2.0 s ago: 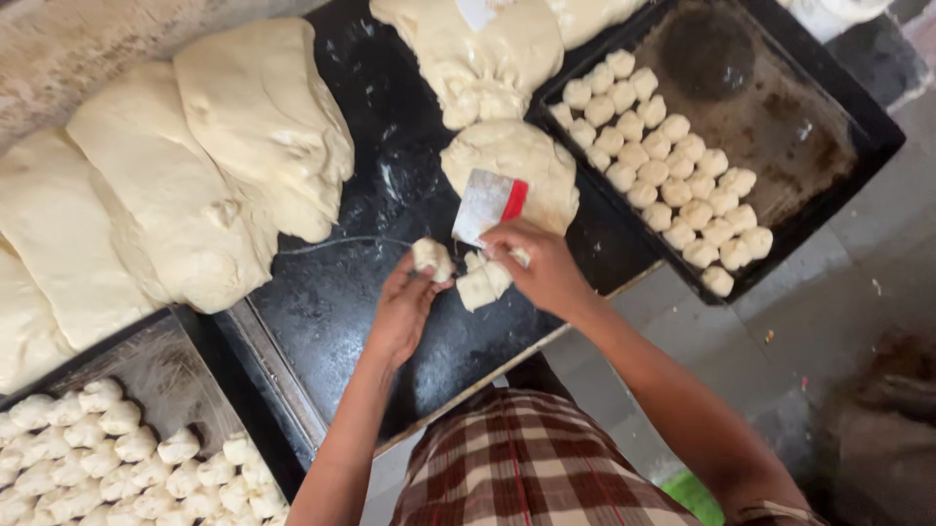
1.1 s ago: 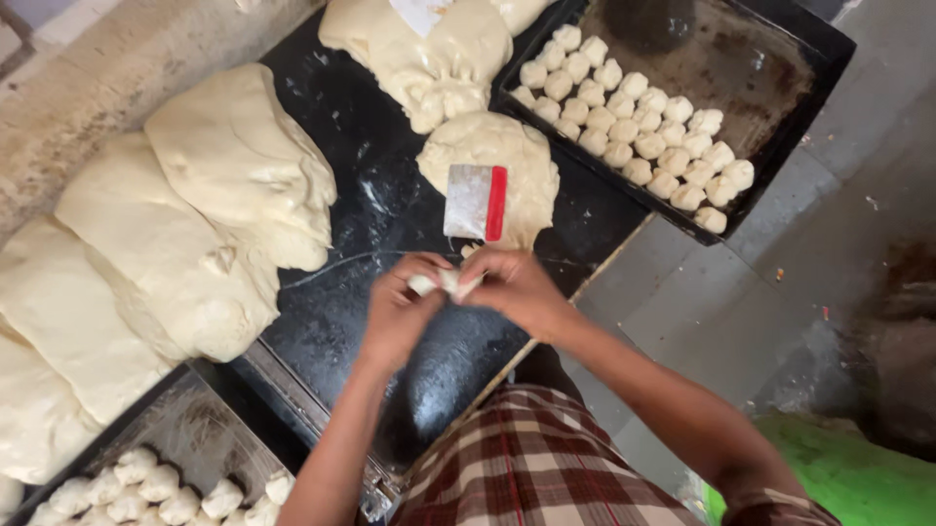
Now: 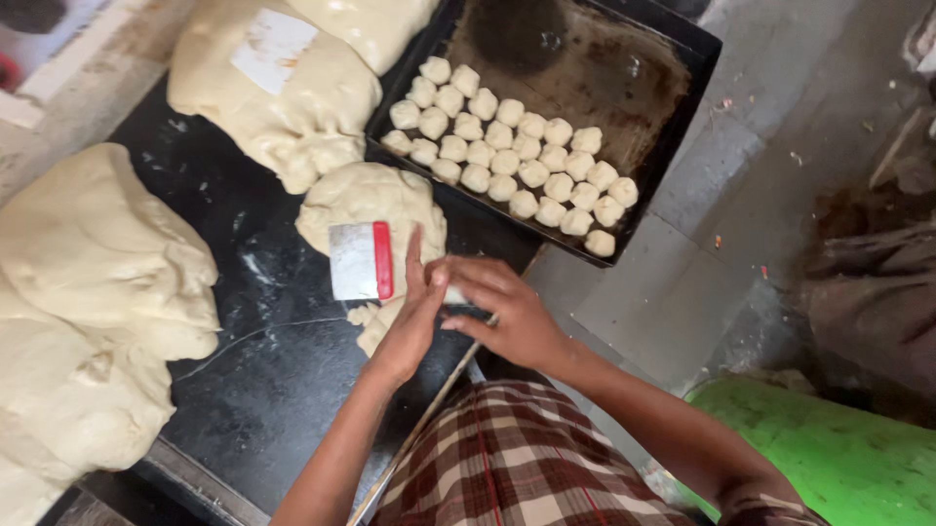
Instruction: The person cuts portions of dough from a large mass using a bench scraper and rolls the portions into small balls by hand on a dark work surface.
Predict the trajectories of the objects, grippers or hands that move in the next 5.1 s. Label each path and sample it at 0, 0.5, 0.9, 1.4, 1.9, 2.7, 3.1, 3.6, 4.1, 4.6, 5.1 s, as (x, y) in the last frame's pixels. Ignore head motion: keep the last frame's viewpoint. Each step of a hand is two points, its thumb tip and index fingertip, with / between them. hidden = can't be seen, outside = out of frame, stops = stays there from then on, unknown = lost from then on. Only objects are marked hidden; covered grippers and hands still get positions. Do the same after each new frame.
small dough piece: (455, 294) (625, 140) (622, 157) stops
small dough piece: (374, 335) (383, 326) (290, 333) (334, 333) (314, 375) (363, 346) (439, 319) (639, 176) stops
small dough piece: hidden hidden hidden hidden hidden hidden hidden hidden (394, 327) (327, 358) (347, 374)
left hand: (447, 284)/(427, 238) (398, 342)/(384, 310) (290, 338)/(282, 326) (326, 362)/(303, 320) (310, 406)/(312, 370) (354, 367)/(352, 329) (433, 349)/(442, 298) (459, 302)/(424, 251) (393, 342)/(366, 302) (307, 357)/(308, 330) (334, 386)/(346, 359)
right hand: (457, 316)/(454, 271) (650, 145)/(644, 131) (389, 326)/(367, 312) (341, 343)/(333, 322) (321, 377)/(304, 345) (370, 406)/(356, 389) (426, 316)/(418, 260) (658, 139)/(658, 119) (394, 323)/(382, 312) (341, 381)/(330, 365) (335, 399)/(312, 396)

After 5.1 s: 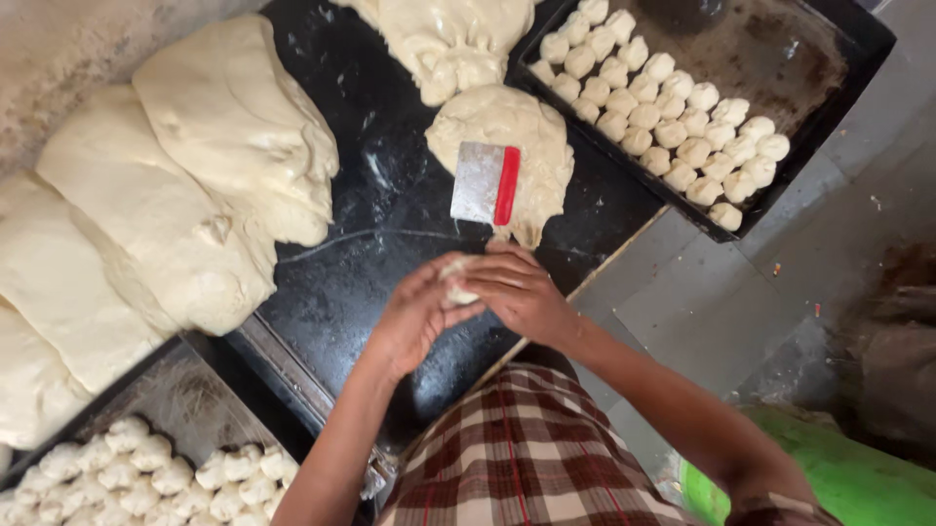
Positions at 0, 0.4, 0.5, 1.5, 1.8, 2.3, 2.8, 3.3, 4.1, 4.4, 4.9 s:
bench scraper with red handle: (486, 183) (486, 183) (486, 183) (486, 183) (486, 183) (486, 183) (486, 183) (496, 194) (445, 57) hidden hidden
small dough piece: (459, 281) (500, 321) (512, 324) (584, 162) outside outside stops
left hand: (449, 288)/(463, 265) (443, 247)/(443, 232) (440, 232)/(434, 207) (603, 168)/(607, 128) (654, 102)/(609, 66) (843, 77)/(814, 75) (893, 141)/(855, 94) (544, 152)/(517, 97) (413, 239)/(386, 222) (411, 238)/(384, 221) (412, 228)/(385, 210)
right hand: (463, 294)/(451, 282) (493, 314)/(485, 295) (511, 338)/(498, 315) (634, 141)/(621, 98) (723, 1)/outside (600, 49)/(591, 27) (612, 87)/(600, 75) (520, 181)/(518, 153) (455, 83)/(452, 40) (450, 107)/(447, 54) (530, 193)/(518, 163)

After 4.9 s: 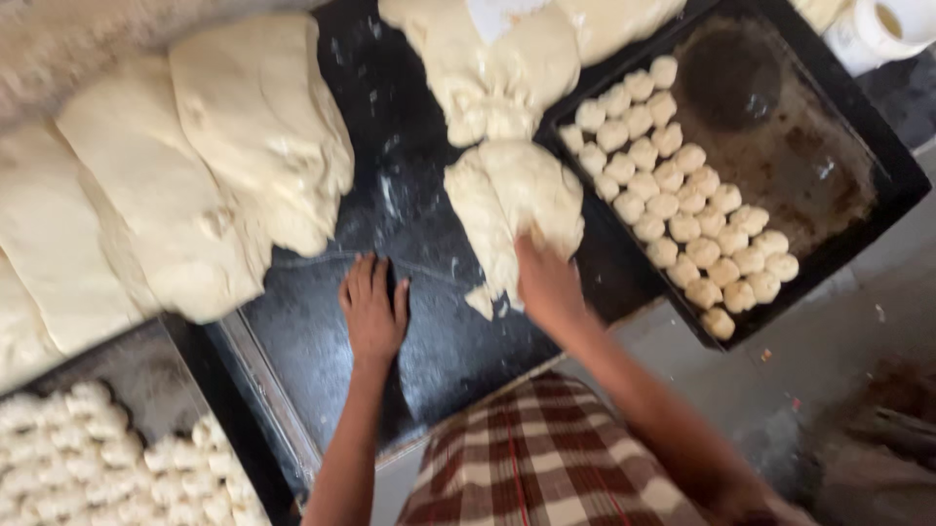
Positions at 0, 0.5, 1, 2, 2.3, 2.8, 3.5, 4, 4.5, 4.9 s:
bench scraper with red handle: hidden hidden (539, 189) (569, 215) (577, 223) (450, 109) stops
long dough strip: (475, 226) (475, 226) (475, 226) (475, 226) (475, 226) (475, 226) (445, 299) (418, 340) (499, 331) (434, 333)
left hand: (404, 275)/(382, 251) (404, 279)/(383, 255) (403, 283)/(382, 261) (402, 297)/(382, 274) (471, 320)/(450, 285) (387, 232)/(376, 215) (404, 276)/(419, 254) (418, 349)/(405, 328) (465, 337)/(478, 297) (383, 336)/(385, 293)
right hand: (527, 266)/(522, 235) (514, 136)/(520, 97) (538, 197)/(543, 184) (558, 188)/(554, 159) (587, 224)/(591, 203) (518, 271)/(514, 225) (499, 334)/(501, 304) (479, 342)/(454, 331) (483, 352)/(499, 304) (432, 359)/(455, 298)

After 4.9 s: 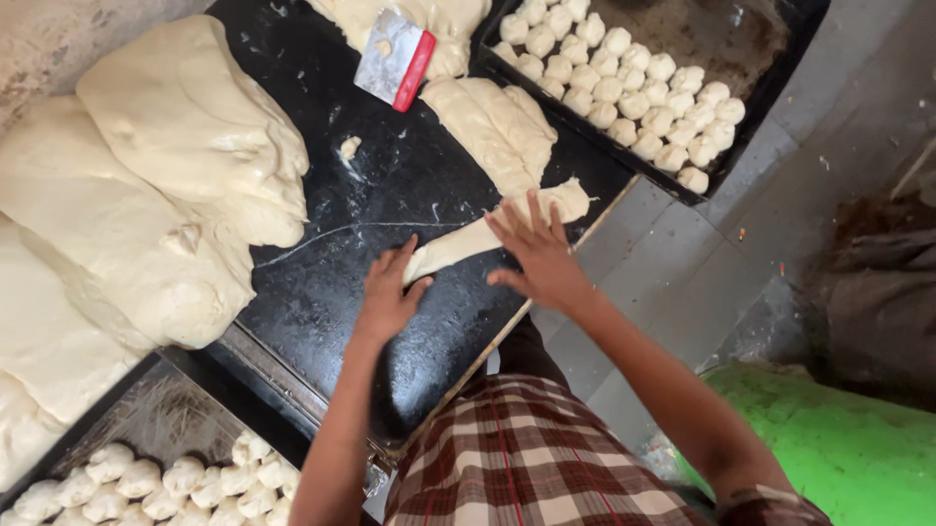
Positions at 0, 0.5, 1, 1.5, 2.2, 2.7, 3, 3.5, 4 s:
bench scraper with red handle: (395, 60) (395, 60) (395, 60) (418, 121) (460, 232) (515, 183) (564, 179) (481, 138) (481, 138)
long dough strip: (494, 231) (468, 233) (475, 199) (475, 199) (475, 199) hidden hidden hidden hidden
small dough piece: hidden hidden hidden hidden (395, 281) (382, 256) (396, 245) (466, 221) (474, 195)
left hand: (426, 284)/(415, 241) (392, 283)/(399, 257) (388, 299)/(378, 259) (394, 286)/(390, 272) (388, 285)/(384, 276) (397, 254)/(377, 223) (419, 224)/(413, 203) (506, 191)/(494, 144) (525, 193)/(526, 158)
right hand: (485, 281)/(486, 219) (416, 334)/(418, 250) (388, 193)/(403, 178) (420, 114)/(431, 95) (456, 210)/(467, 181) (517, 184)/(528, 160) (565, 160)/(580, 140) (522, 209)/(508, 174) (542, 162)/(522, 137)

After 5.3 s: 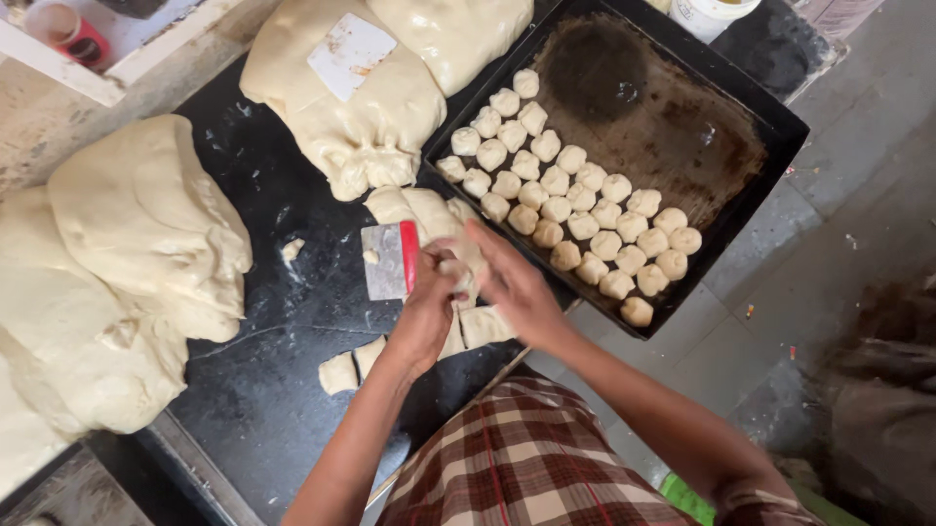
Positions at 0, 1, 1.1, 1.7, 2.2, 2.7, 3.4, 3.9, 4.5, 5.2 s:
small dough piece: (456, 278) (554, 91) stops
small dough piece: (449, 336) (419, 334) (411, 330) (396, 329) (378, 341) (400, 311) (472, 275) (593, 104) (560, 112) (560, 112)
small dough piece: (370, 357) (370, 357) (370, 357) (370, 357) (370, 357) (370, 357) (370, 357) (370, 357) (361, 320) (372, 333)
left hand: (453, 268)/(449, 232) (397, 344)/(388, 299) (395, 345)/(388, 301) (371, 368)/(343, 303) (357, 382)/(363, 347) (399, 334)/(395, 312) (481, 309)/(484, 255) (471, 269)/(405, 203) (345, 323)/(357, 315) (359, 355)/(362, 325)
right hand: (474, 272)/(470, 224) (425, 335)/(412, 328) (408, 324)/(399, 316) (381, 343)/(366, 319) (362, 362)/(371, 320) (416, 339)/(416, 305) (481, 284)/(470, 242) (601, 111)/(598, 94) (388, 270)/(366, 252) (368, 341)/(357, 301)

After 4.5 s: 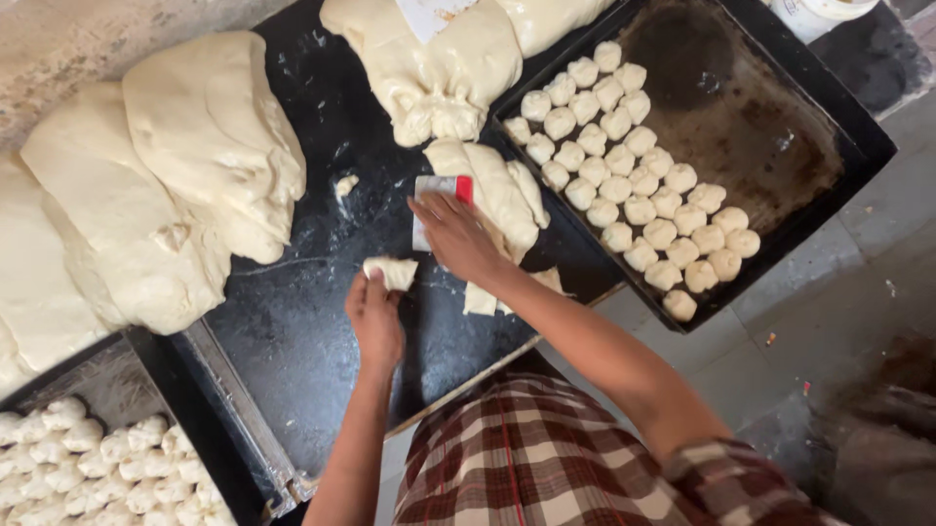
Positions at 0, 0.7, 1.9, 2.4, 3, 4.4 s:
small dough piece: (390, 272) (383, 295) (445, 291) (473, 239) (531, 242) (653, 119)
small dough piece: (365, 304) (365, 304) (365, 304) (365, 304) (365, 304) (394, 280)
left hand: (376, 270)/(389, 265) (389, 303)/(396, 274) (443, 295)/(441, 277) (478, 246)/(481, 215) (519, 278)/(531, 228) (396, 298)/(393, 265)
right hand: (430, 226)/(412, 203) (403, 290)/(400, 248) (467, 300)/(463, 277) (490, 320)/(486, 309) (541, 239)/(538, 202) (429, 296)/(420, 285)

